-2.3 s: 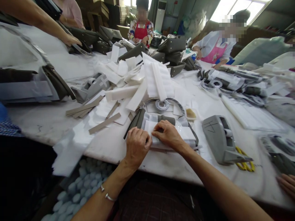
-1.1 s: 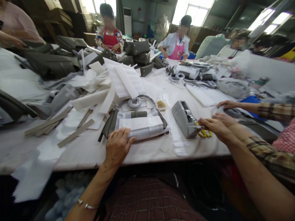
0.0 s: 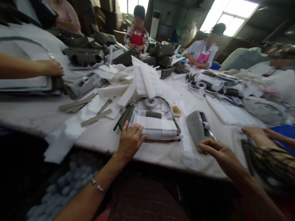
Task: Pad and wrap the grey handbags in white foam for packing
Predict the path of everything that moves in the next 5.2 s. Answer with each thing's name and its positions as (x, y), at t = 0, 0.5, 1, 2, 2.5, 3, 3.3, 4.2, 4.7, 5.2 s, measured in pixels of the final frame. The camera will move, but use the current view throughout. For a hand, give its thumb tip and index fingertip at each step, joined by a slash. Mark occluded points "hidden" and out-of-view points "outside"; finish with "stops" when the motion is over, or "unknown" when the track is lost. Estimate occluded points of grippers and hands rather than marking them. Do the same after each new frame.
grey handbag wrapped in taped foam: (152, 125) (152, 125) (152, 125) (152, 125) (152, 125) (152, 125) (152, 125) (152, 122) (153, 134) (152, 131)
left hand: (145, 135)/(144, 128) (144, 135)/(142, 127) (134, 130)/(140, 126) (132, 130)/(135, 116) (126, 125)/(126, 122) (125, 135)/(125, 120) (128, 133)/(126, 116) (127, 117)/(124, 115) (128, 133)/(123, 123) (126, 127)/(124, 122)
right hand: (198, 145)/(199, 149) (142, 124)/(143, 125) (144, 131)/(146, 132) (140, 115)/(141, 107) (123, 115)/(122, 109) unknown

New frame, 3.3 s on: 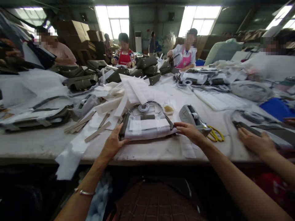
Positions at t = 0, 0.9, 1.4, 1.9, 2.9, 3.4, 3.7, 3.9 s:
grey handbag wrapped in taped foam: (147, 126) (146, 124) (149, 134) (149, 132) (189, 108) (207, 96) (181, 97) (182, 97)
narrow white foam strip: (137, 91) (137, 91) (137, 91) (137, 91) (161, 121) (141, 117) (143, 118) (143, 115)
left hand: (127, 138)/(123, 124) (123, 124)/(121, 123) (126, 137)/(121, 129) (123, 132)/(122, 129) (159, 121)/(160, 113) (144, 110)/(143, 113) stops
right hand: (176, 128)/(173, 124) (171, 125)/(170, 120) (174, 127)/(173, 120) (190, 119)/(177, 121) unknown

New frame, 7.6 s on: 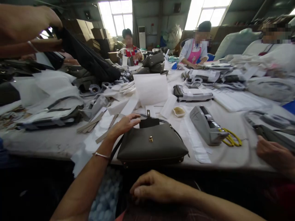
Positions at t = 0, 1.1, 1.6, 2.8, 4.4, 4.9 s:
wide white foam sheet: (151, 89) (151, 89) (151, 89) (151, 89) (151, 91) (153, 83)
left hand: (140, 121)/(141, 117) (140, 149)/(152, 142) (151, 154)/(156, 145) (152, 160)/(157, 146) unknown
right hand: (135, 189)/(131, 191) (168, 148)/(156, 140) (154, 140)/(150, 140) (155, 148)/(151, 135) (150, 91)/(145, 82) (155, 73)/(155, 72)

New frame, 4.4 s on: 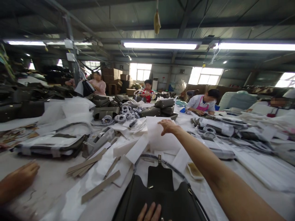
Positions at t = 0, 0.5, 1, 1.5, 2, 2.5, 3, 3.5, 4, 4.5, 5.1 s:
wide white foam sheet: (163, 134) (167, 129) outside (159, 220) (161, 215) (162, 212) (163, 211) (160, 212) (162, 211) (163, 213) (164, 215)
right hand: (162, 136)/(158, 124) (171, 121)/(171, 119) (164, 205)/(160, 199) outside/(152, 198) outside/(152, 208) outside/(150, 204) (159, 219)/(152, 200) (163, 220)/(163, 215) (165, 198)/(162, 199) (162, 192)/(161, 188) (166, 184)/(168, 183)

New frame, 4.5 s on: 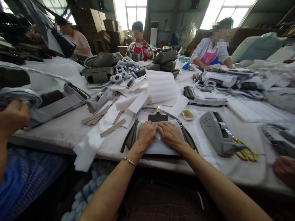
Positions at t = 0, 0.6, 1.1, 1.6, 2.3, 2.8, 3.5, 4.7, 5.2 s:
left hand: (155, 127)/(154, 128) (157, 125)/(155, 128) (155, 126)/(153, 126) (149, 131)/(158, 131) (158, 139)/(161, 145) (164, 163)/(164, 145) (162, 158)/(163, 143) (161, 159)/(163, 143) (161, 160)/(163, 146)
right hand: (158, 128)/(157, 126) (161, 123)/(163, 123) (166, 118)/(166, 113) (160, 125)/(164, 130) (158, 128)/(161, 130) (159, 128)/(162, 131) (157, 130)/(157, 131) (161, 140)/(158, 136) (161, 141)/(158, 139)

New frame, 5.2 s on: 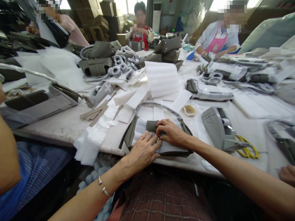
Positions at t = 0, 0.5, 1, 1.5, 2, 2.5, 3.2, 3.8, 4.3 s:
left hand: (159, 156)/(162, 142) (158, 156)/(162, 141) (158, 155)/(160, 147) (158, 154)/(161, 145) (138, 147)/(145, 139) (145, 145)/(150, 139) (149, 153)/(154, 141) (134, 135)/(137, 132) (134, 101)/(134, 93)
right hand: (160, 137)/(157, 135) (160, 138)/(159, 140) (159, 141)/(159, 141) (158, 140)/(158, 139) (172, 148)/(162, 137) (159, 146)/(153, 134) (166, 147)/(154, 138) (167, 145)/(153, 138) unknown

